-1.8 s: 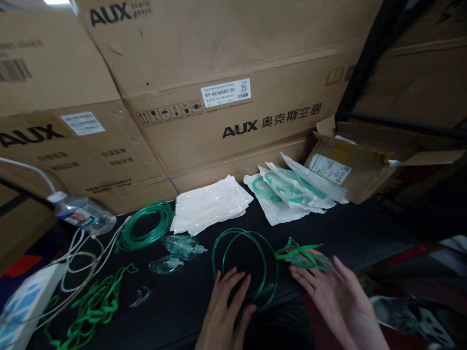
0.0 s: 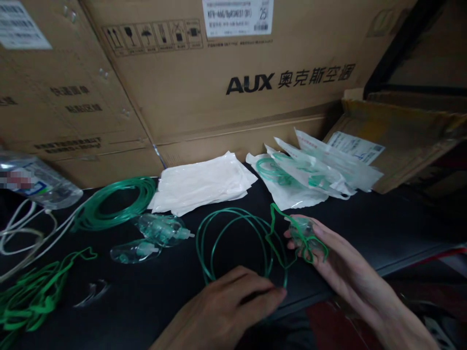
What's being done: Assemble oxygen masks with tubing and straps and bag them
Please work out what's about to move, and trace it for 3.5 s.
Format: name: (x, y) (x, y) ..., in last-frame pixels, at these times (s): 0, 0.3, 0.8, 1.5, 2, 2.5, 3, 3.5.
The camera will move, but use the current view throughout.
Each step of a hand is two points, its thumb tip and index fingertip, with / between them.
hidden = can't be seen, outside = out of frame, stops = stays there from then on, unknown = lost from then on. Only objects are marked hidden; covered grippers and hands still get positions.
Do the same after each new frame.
green oxygen tubing: (239, 251) (235, 263) (230, 267) (229, 263) (227, 264) (225, 269) (228, 272) (228, 271)
oxygen mask with green strap: (304, 236) (349, 232) (304, 246) (296, 244) (289, 249) (283, 250) (279, 237) (279, 233)
left hand: (251, 297)/(291, 294) (278, 260)/(287, 259) (264, 227)/(272, 225) (269, 231)/(274, 228) (261, 230)/(268, 227) (259, 230)/(265, 225) (259, 232)/(263, 231) (260, 228)/(265, 233)
right hand: (313, 223)/(294, 218) (354, 214)/(333, 215) (301, 243)/(290, 238) (290, 239)/(282, 239) (281, 230)/(275, 243) (272, 228)/(271, 235) (266, 234)/(262, 242) (273, 238)/(264, 233)

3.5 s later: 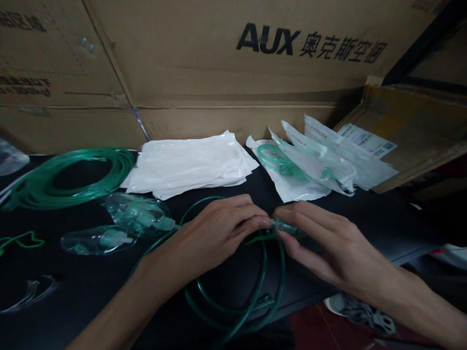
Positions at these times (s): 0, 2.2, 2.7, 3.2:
green oxygen tubing: (223, 272) (236, 253) (231, 260) (238, 251)
oxygen mask with green strap: (288, 230) hidden outside (324, 204)
left hand: (266, 223)/(269, 228) (218, 295)/(225, 279) (221, 299)/(226, 271) (253, 327)/(242, 294)

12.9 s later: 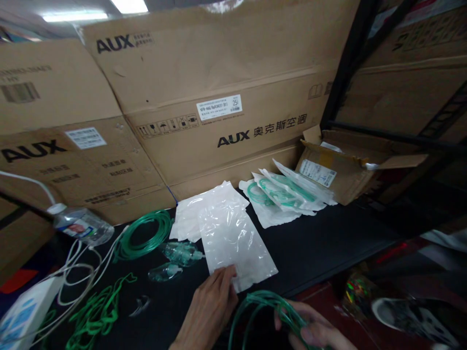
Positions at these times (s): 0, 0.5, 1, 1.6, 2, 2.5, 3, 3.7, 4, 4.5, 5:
green oxygen tubing: (264, 314) (264, 299) (267, 304) (275, 303) (268, 305) (267, 301) (261, 300) (257, 296) (253, 286) (250, 285) (252, 282)
oxygen mask with green strap: (301, 329) (310, 327) (299, 336) (294, 332) (277, 314) (270, 294) (264, 280) (258, 270) (254, 261) (247, 253) (247, 250)
left hand: (227, 286)/(238, 273) (234, 275)/(241, 271) (241, 284)/(248, 271) (245, 286)/(252, 280) (251, 291)/(258, 290) (250, 284)/(257, 285) (250, 279)/(256, 279) (249, 277)/(252, 276) (255, 282)/(259, 282) (247, 274)/(252, 276) (252, 270)/(255, 272)
right hand: (301, 325)/(275, 324) (290, 301)/(271, 291) (277, 301)/(266, 273) (275, 296)/(274, 268) (262, 279)/(258, 268) (270, 272)/(265, 261) (266, 276)/(263, 260) (264, 280)/(261, 271) (268, 273)/(264, 257) (256, 267)/(253, 255) (272, 319)/(265, 292)

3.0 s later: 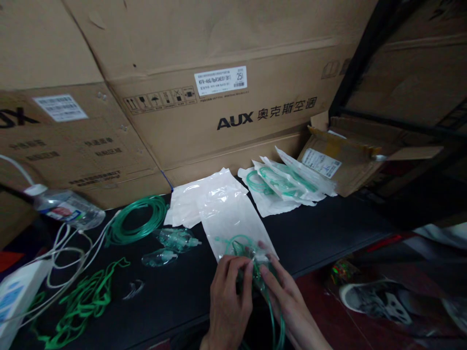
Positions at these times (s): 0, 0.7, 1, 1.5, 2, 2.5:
green oxygen tubing: (257, 287) (253, 283) (249, 273) (246, 271) (248, 269) (243, 244)
oxygen mask with green strap: (260, 267) (255, 257) (251, 249) (245, 241) (245, 238) (242, 232)
right hand: (264, 265)/(260, 248) (262, 268)/(258, 259) (265, 261)/(261, 245) (254, 255)/(250, 243) (268, 305)/(260, 278) (267, 289)/(263, 271)

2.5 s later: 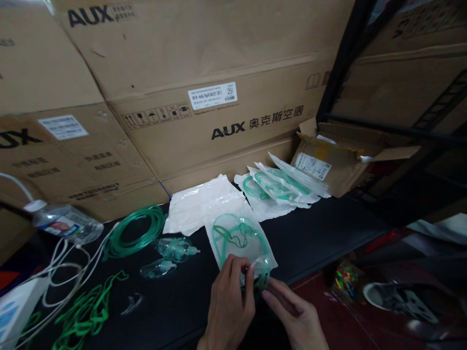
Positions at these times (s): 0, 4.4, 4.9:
white and clear pouch: (238, 233) (308, 180) (308, 180)
clear green oxygen mask: (179, 250) (170, 260) (225, 265)
left hand: (247, 269)/(252, 274) (140, 314)/(144, 295) (137, 300)/(145, 287)
right hand: (266, 295)/(263, 277) (182, 259)/(177, 247) (229, 266)/(222, 254)

